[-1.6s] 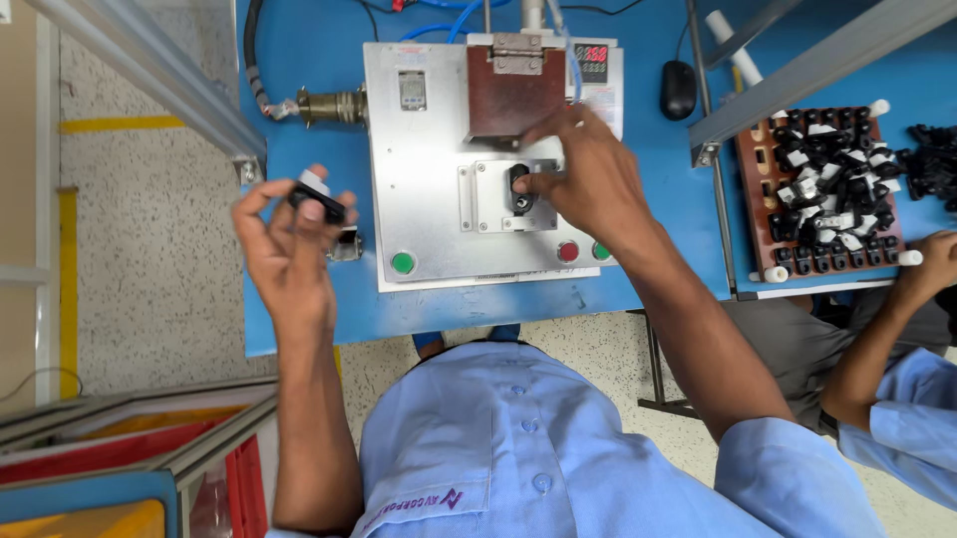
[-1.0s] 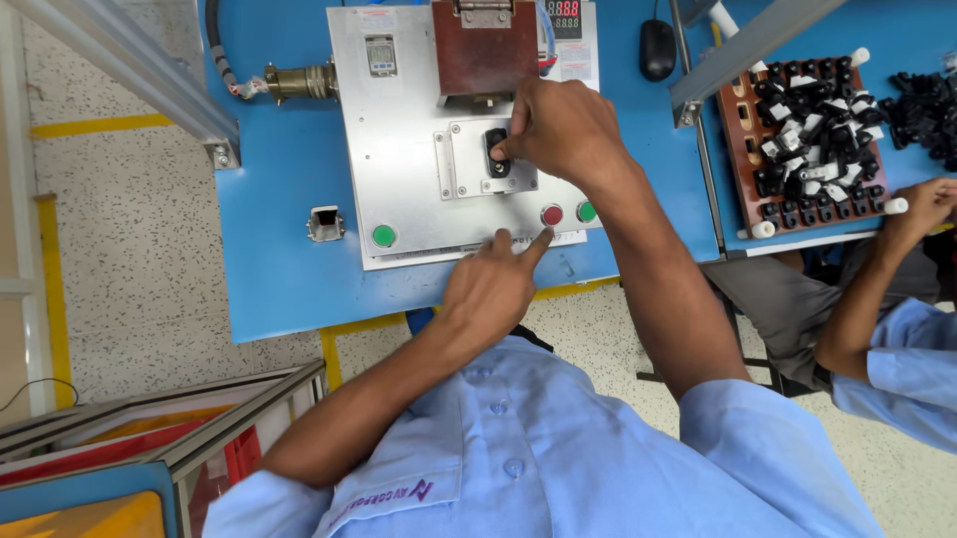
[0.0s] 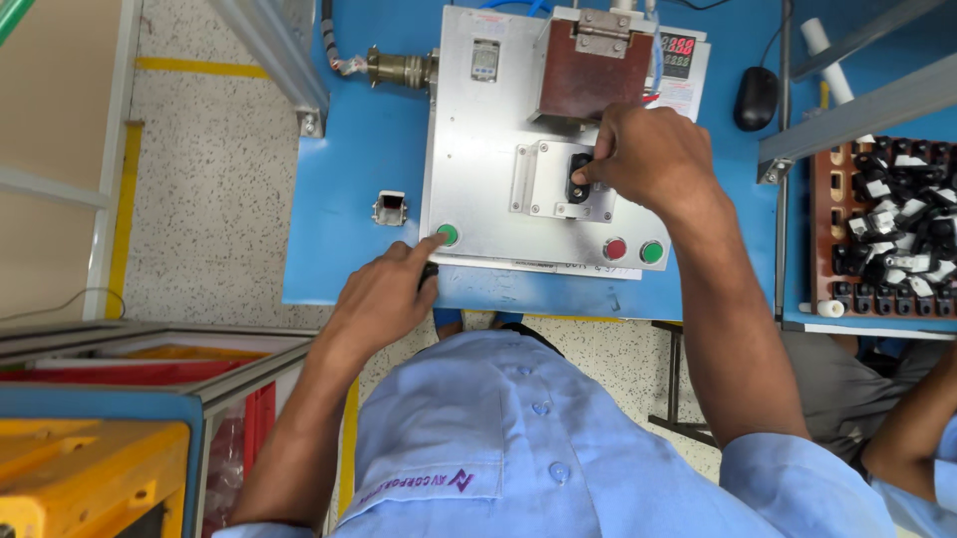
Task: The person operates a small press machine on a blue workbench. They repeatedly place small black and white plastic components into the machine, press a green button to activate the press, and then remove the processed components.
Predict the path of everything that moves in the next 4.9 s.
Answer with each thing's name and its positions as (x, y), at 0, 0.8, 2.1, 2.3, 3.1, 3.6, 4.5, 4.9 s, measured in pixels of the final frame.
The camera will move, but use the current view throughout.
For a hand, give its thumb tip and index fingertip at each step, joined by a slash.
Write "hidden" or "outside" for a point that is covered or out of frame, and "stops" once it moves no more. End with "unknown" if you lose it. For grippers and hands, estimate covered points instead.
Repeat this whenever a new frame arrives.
black and white plastic component: (429, 271) (472, 233) hidden hidden hidden hidden hidden hidden
black and white plastic component: (579, 178) (576, 179) (549, 174) stops
left hand: (435, 280)/(431, 227) (463, 267)/(456, 238) (312, 289)/(293, 271) (429, 239)/(393, 198) (398, 218)/(357, 186) (544, 144)/(528, 134) (535, 140)/(517, 103) (538, 148)/(530, 138)
right hand: (578, 181)/(607, 163) (577, 184)/(610, 170) (681, 238)/(705, 210) (636, 250)/(650, 229) (634, 238)/(626, 213) (609, 250)/(626, 218) (791, 132)/(844, 129) (796, 159)/(829, 155)

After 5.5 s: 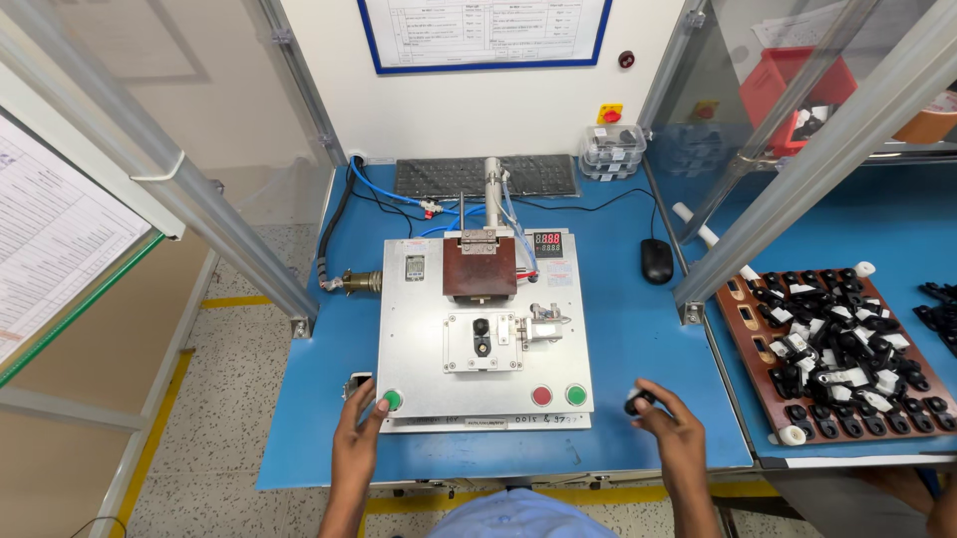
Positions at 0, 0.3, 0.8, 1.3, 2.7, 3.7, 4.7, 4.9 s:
black and white plastic component: (481, 336) (481, 336) (481, 336) (481, 336) (344, 346) (375, 382) hidden hidden
black and white plastic component: (640, 402) (610, 407) (601, 396) (639, 345) (472, 314) (479, 320) stops
left hand: (386, 399)/(372, 383) (399, 403)/(384, 377) (396, 403)/(383, 374) (396, 353)/(386, 330) (331, 362)/(304, 315) (401, 378)/(395, 363) (480, 322)/(469, 293) (478, 319)/(464, 283)
right hand: (640, 401)/(641, 383) (581, 402)/(585, 391) (576, 403)/(585, 381) (642, 348)/(646, 326) (477, 312)/(497, 311) (572, 372)/(581, 360) (558, 397)/(570, 369) (556, 398)/(571, 370)

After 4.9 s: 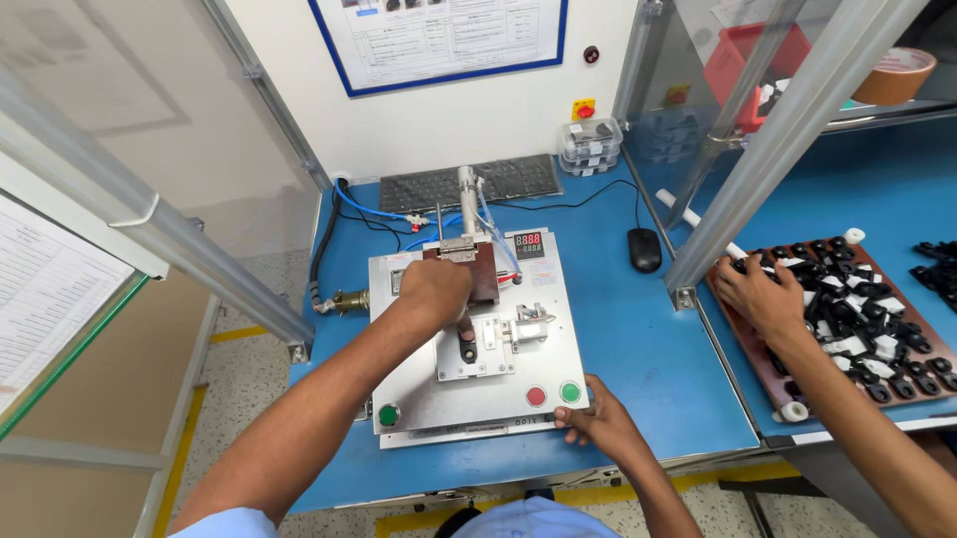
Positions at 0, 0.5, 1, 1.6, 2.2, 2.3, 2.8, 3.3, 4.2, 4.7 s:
black and white plastic component: hidden hidden (355, 396) hidden hidden hidden hidden hidden (303, 427) hidden
black and white plastic component: (468, 345) (468, 345) (468, 345) (468, 345) (468, 345) (468, 345) (468, 345) (468, 345) (308, 398) hidden
left hand: (463, 341)/(447, 305) (436, 344)/(409, 341) (381, 401)/(379, 379) (389, 419)/(380, 396) (364, 409)/(349, 391) (360, 410)/(343, 393) (353, 415)/(338, 396) (367, 404)/(356, 389) (286, 385)/(303, 378) (484, 428)/(495, 378)
right hand: (553, 411)/(568, 379) (549, 403)/(569, 382) (568, 385)/(560, 377) (564, 387)/(559, 384) (555, 387)/(550, 390) (552, 385)/(548, 386) (586, 385)/(566, 371) (759, 270)/(776, 261) (440, 331)/(428, 328) (430, 328)/(416, 325)

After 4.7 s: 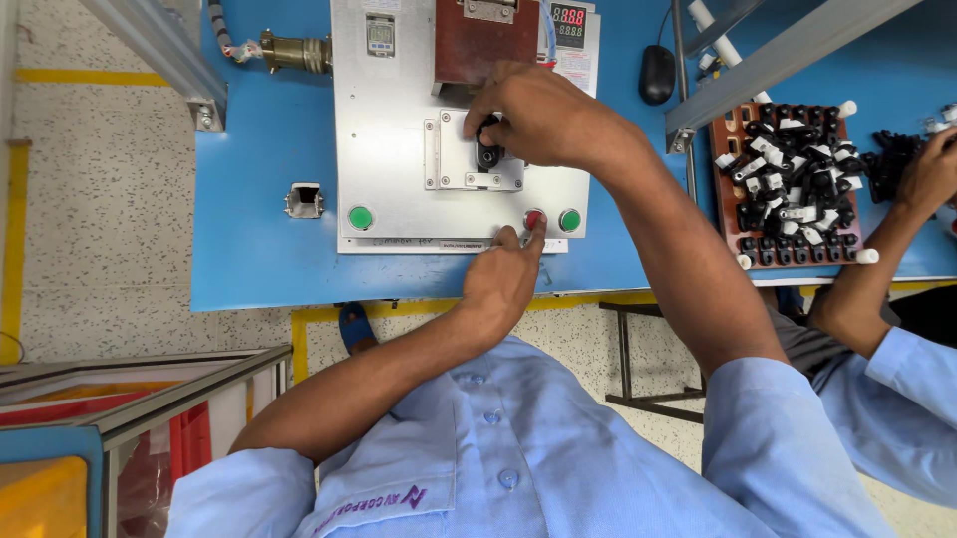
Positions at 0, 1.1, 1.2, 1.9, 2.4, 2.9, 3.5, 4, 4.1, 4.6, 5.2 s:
black and white plastic component: hidden (320, 265) (311, 271) outside hidden hidden hidden hidden hidden hidden hidden
black and white plastic component: hidden (356, 247) (353, 248) outside hidden hidden hidden hidden hidden hidden hidden
black and white plastic component: (489, 145) (490, 159) (492, 158) (531, 139) (486, 155) (468, 167) stops
left hand: (514, 265)/(537, 214) (380, 272)/(335, 209) (379, 272)/(333, 218) outside (131, 366)/(118, 365) (359, 230)/(361, 213) (362, 243)/(365, 224) (385, 218)/(361, 226) (384, 211)/(354, 222) (368, 207)/(337, 215) (372, 216)/(342, 227)
right hand: (489, 140)/(471, 132) (491, 151)/(502, 131) (493, 152)/(504, 133) (523, 137)/(544, 128) (490, 155)/(505, 140) (591, 234)/(605, 205) (571, 241)/(561, 237) (553, 144)/(567, 106) (494, 126)/(496, 88) (470, 147)/(485, 117) (473, 163)/(488, 126)

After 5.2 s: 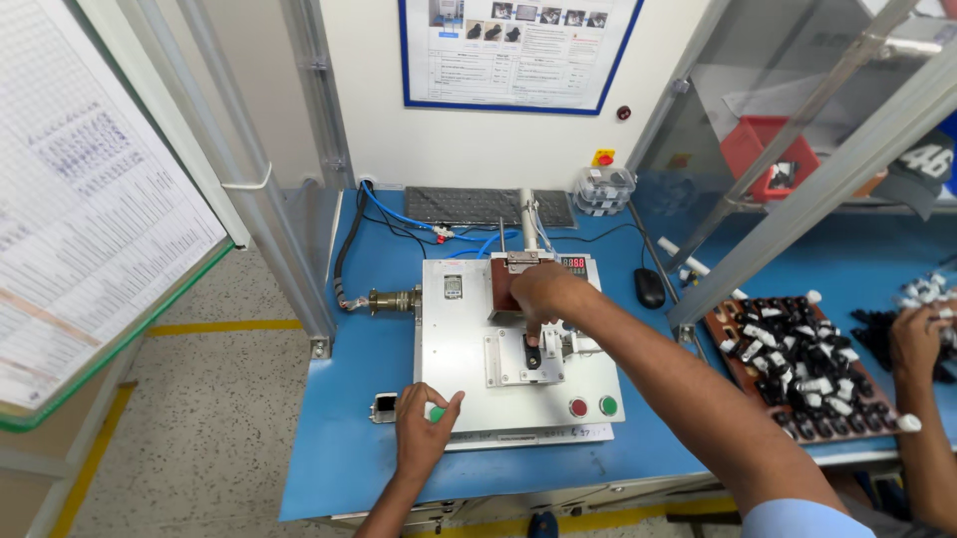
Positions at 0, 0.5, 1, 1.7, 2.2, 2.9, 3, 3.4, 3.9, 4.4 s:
black and white plastic component: (532, 353) (532, 353) (532, 353) (532, 353) (532, 353) (464, 318) (417, 341) (454, 409) (446, 402) (397, 428)
black and white plastic component: hidden hidden hidden hidden (755, 333) (549, 357) (545, 358) (544, 358) (532, 359) (532, 359)
left hand: (464, 396)/(442, 407) (457, 406)/(441, 419) (432, 424)/(424, 413) (404, 426)/(395, 409) (414, 422)/(399, 408) (482, 325)/(458, 303) (431, 350)/(408, 328) (457, 415)/(457, 399) (451, 404)/(432, 377) (438, 423)/(424, 409)
right hand: (540, 348)/(546, 322) (543, 368)/(539, 366) (612, 416)/(628, 388) (677, 393)/(663, 379) (758, 329)/(764, 321) (562, 353)/(553, 328) (551, 352)/(544, 329) (547, 351)/(562, 339) (596, 376)/(584, 359) (617, 405)/(601, 404)

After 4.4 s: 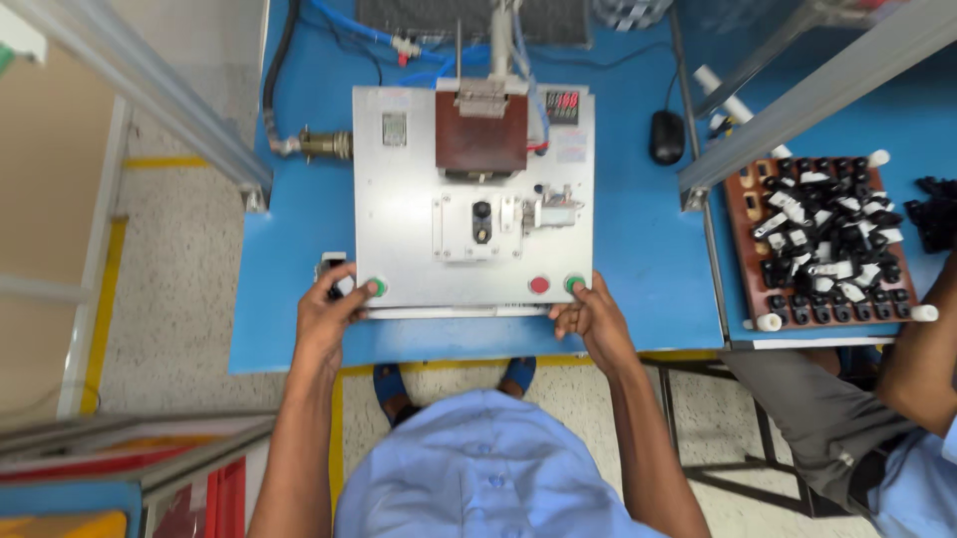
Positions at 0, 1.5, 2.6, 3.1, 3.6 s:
left hand: (376, 286)/(365, 269) (493, 214)/(472, 178) (401, 297)/(379, 274) (403, 291)/(382, 262) (394, 289)/(363, 266)
right hand: (579, 277)/(565, 272) (571, 295)/(580, 270) (607, 276)/(594, 266) (610, 278)/(597, 266) (858, 263)/(873, 238)

